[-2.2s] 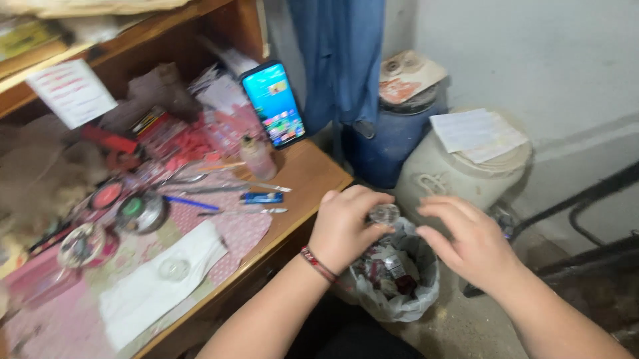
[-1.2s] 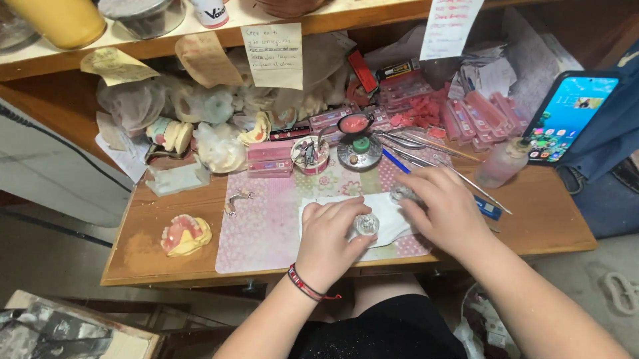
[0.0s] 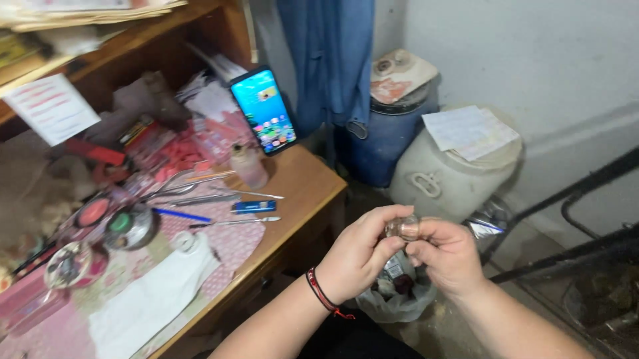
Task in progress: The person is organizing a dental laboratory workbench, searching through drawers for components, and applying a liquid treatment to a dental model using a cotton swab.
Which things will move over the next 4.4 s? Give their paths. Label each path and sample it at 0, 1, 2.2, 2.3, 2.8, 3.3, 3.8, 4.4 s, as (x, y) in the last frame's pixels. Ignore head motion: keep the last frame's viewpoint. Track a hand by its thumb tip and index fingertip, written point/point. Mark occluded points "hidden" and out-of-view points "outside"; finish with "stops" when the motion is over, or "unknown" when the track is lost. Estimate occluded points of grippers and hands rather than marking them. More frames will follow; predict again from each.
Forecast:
small clear glass dappen dish: (403, 228) (424, 226) (428, 232) (431, 236) (428, 236) (428, 235) (409, 226) hidden
left hand: (400, 240)/(407, 211) (425, 238)/(424, 213) (428, 243)/(430, 216) (428, 235)/(434, 228) (431, 247)/(432, 218) (432, 247)/(431, 218) (401, 217)/(422, 220) (395, 245)/(396, 229)
right hand: (409, 248)/(406, 232) (441, 242)/(437, 234) (445, 247)/(433, 240) (441, 252)/(439, 254) (448, 246)/(442, 245) (449, 244)/(442, 242) (439, 221)/(454, 238) (398, 254)/(400, 263)

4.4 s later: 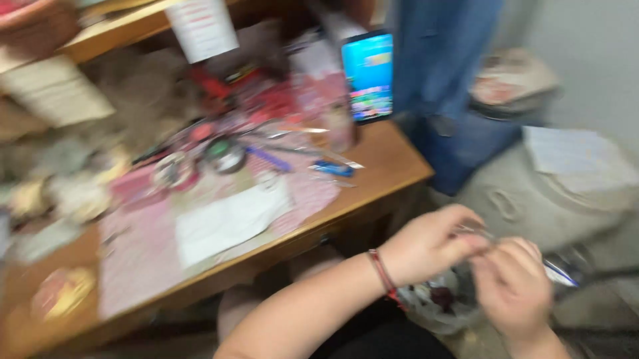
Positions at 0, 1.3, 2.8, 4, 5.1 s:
left hand: (483, 243)/(484, 229) (138, 255)/(141, 221) outside (39, 290)/(31, 273) (108, 341)/(105, 322)
right hand: (478, 255)/(475, 264) (199, 267)/(207, 253) (451, 222)/(466, 147) outside (268, 112)/(285, 101)

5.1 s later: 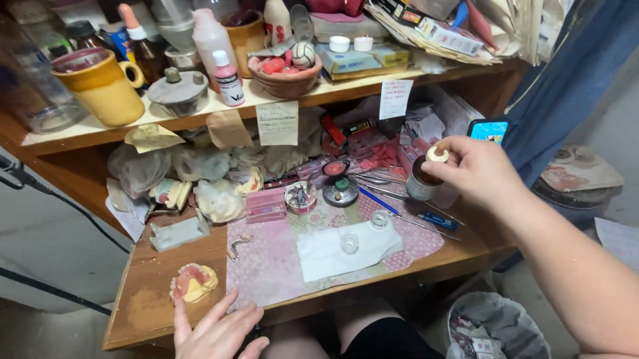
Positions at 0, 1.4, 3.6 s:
amber glass bottle with label: (423, 182) (400, 182) (387, 206)
cream dropper cap with rubber bulb: (437, 155) (409, 159) hidden
left hand: (267, 331)/(263, 313) (279, 318)/(273, 301) outside
right hand: (426, 166)/(435, 159) (400, 168)/(411, 162) (146, 209)/(129, 140)

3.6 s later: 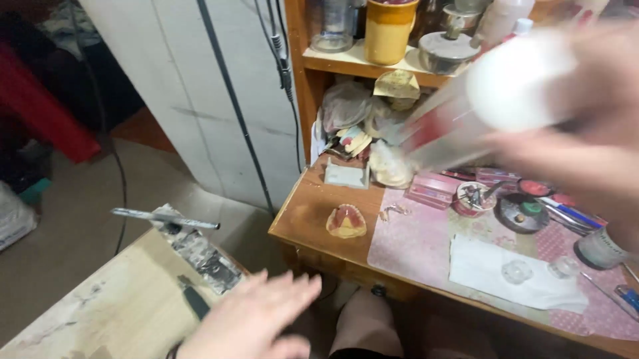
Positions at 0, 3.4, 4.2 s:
plastic powder jar with white lid: (479, 105) (315, 176) (315, 176)
cream screw cap: hidden (165, 222) (437, 167)
left hand: (308, 350)/(321, 281) (374, 349)/(335, 274) (295, 265)/(269, 230)
right hand: (482, 136)/(494, 70) (170, 238)/(158, 198) (431, 186)/(433, 163)

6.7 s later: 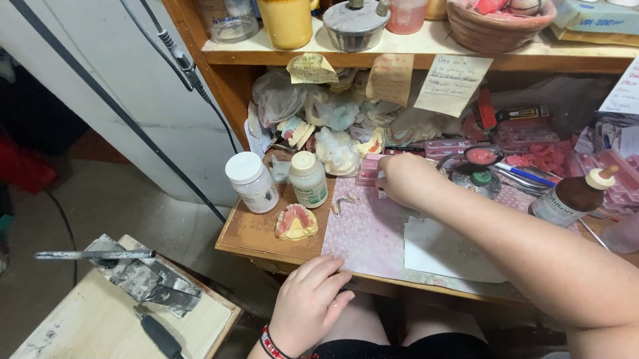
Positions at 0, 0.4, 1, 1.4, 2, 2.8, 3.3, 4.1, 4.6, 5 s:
amber glass bottle with label: (566, 201) (566, 201) (566, 201) (566, 201) (566, 201) (566, 201) (569, 206) (511, 203) (496, 221) (475, 213)
cream dropper cap with rubber bulb: (600, 178) (600, 178) (600, 178) (600, 178) (600, 178) (600, 178) (601, 178) (576, 175) (558, 199) (530, 199)
translucent bottle with green label: (309, 182) (309, 182) (309, 186) (321, 173) (329, 173) (321, 178) stops
cream screw cap: (304, 162) (304, 162) (313, 156) (320, 151) (343, 156) (414, 194) (450, 213) hidden hidden hidden
left hand: (351, 291)/(348, 275) (345, 294)/(342, 279) (320, 194)/(278, 167) (347, 191)/(306, 152) (340, 194)/(319, 152) (334, 210)/(292, 154) unknown
right hand: (380, 183)/(386, 176) (383, 181)/(383, 159) (282, 171)/(304, 156) (318, 166)/(321, 146) (335, 182)/(337, 140) (425, 229)/(442, 207) (582, 178)/(609, 172) (563, 174)/(559, 177) (541, 196)/(538, 200) (540, 214)/(540, 167)

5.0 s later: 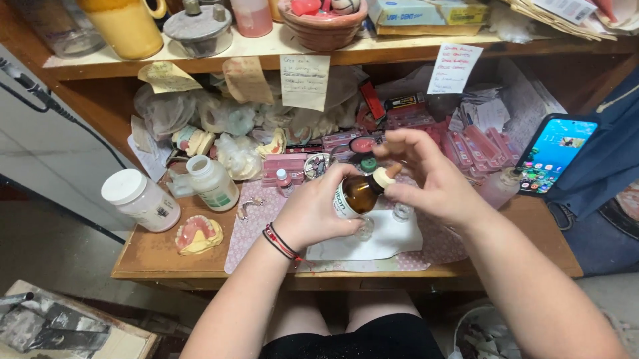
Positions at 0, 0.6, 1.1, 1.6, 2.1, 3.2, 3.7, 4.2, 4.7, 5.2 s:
amber glass bottle with label: (356, 195) (357, 191) (357, 192) (357, 190) (339, 189) (345, 191) (399, 166) (439, 168) (441, 170) (444, 174)
cream dropper cap with rubber bulb: (384, 177) (386, 191) (386, 192) (431, 178) (455, 187) (443, 183) (438, 151) (446, 142) (449, 147) (453, 145)
left hand: (360, 227)/(358, 173) (340, 202)/(356, 168) (340, 202)/(356, 169) (334, 204)/(354, 166) (334, 211)/(339, 167) (339, 215)/(346, 168) (402, 196)/(403, 139) (447, 193)/(435, 155) (452, 195)/(428, 149) (337, 320)/(336, 292)
right hand: (390, 188)/(385, 146) (387, 198)/(391, 181) (389, 194)/(391, 184) (438, 177)/(441, 164) (464, 184)/(467, 177) (448, 181)/(453, 171) (447, 150)/(454, 133) (516, 171)/(528, 143) (460, 249)/(457, 238) (425, 306)/(417, 298)

